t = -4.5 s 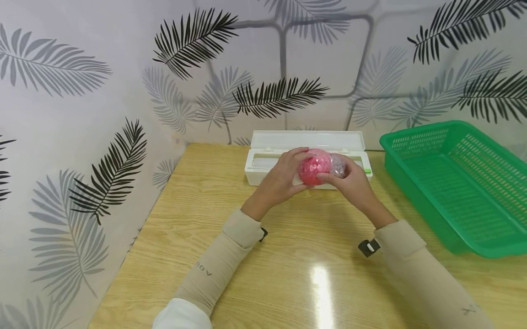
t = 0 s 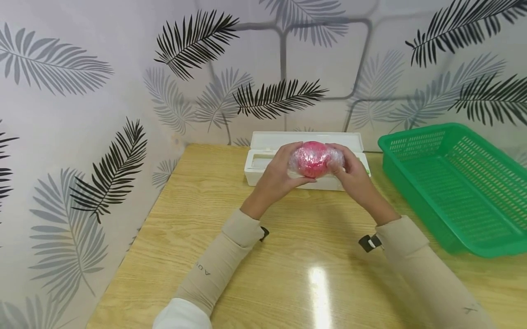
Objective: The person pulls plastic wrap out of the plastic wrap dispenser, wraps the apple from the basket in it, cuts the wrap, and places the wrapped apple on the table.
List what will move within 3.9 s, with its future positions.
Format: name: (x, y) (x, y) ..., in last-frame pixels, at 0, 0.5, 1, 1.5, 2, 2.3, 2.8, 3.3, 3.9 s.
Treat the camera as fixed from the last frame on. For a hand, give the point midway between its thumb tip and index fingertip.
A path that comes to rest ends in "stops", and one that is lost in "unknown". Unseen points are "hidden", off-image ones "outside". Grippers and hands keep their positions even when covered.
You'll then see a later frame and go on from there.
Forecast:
red apple in clear plastic wrap: (312, 159) (315, 157) (313, 181) (310, 195) (311, 194) (311, 193) (313, 192) stops
left hand: (306, 163) (306, 160) (308, 182) (307, 194) (312, 194) (306, 192) (306, 190) (349, 173) (361, 173)
right hand: (323, 155) (324, 157) (322, 179) (314, 192) (312, 193) (312, 191) (337, 178) (350, 170) (359, 171)

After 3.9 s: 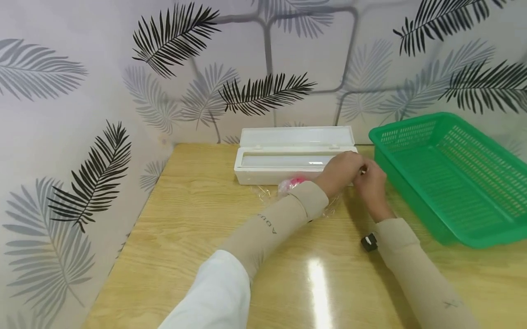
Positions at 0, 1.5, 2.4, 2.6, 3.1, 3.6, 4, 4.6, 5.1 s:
green sliding cutter tab: hidden hidden (305, 168) (295, 168) hidden hidden hidden (242, 166) (242, 166)
left hand: (352, 168) (337, 168) (295, 168) (290, 169) (266, 168) (247, 168) (240, 169) (276, 172) (279, 180)
right hand: (350, 166) (343, 168) (343, 167) (342, 167) (343, 166) (343, 166) (342, 168) (341, 168) (325, 176)

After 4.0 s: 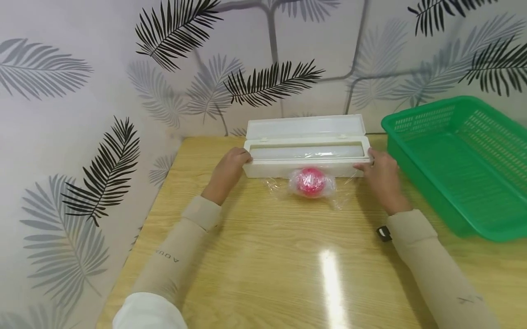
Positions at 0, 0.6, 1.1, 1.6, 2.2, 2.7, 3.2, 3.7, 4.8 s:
red apple in clear plastic wrap: (310, 182) (310, 182) (310, 182) (312, 186) (310, 189) (315, 180) (319, 168) (308, 161) (314, 166)
left hand: (247, 162) (283, 165) (287, 173) (289, 181) (307, 184) (311, 175) (316, 162) (305, 147) (316, 150)
right hand: (353, 159) (351, 159) (334, 168) (328, 178) (323, 183) (330, 165) (334, 148) (324, 143) (330, 145)

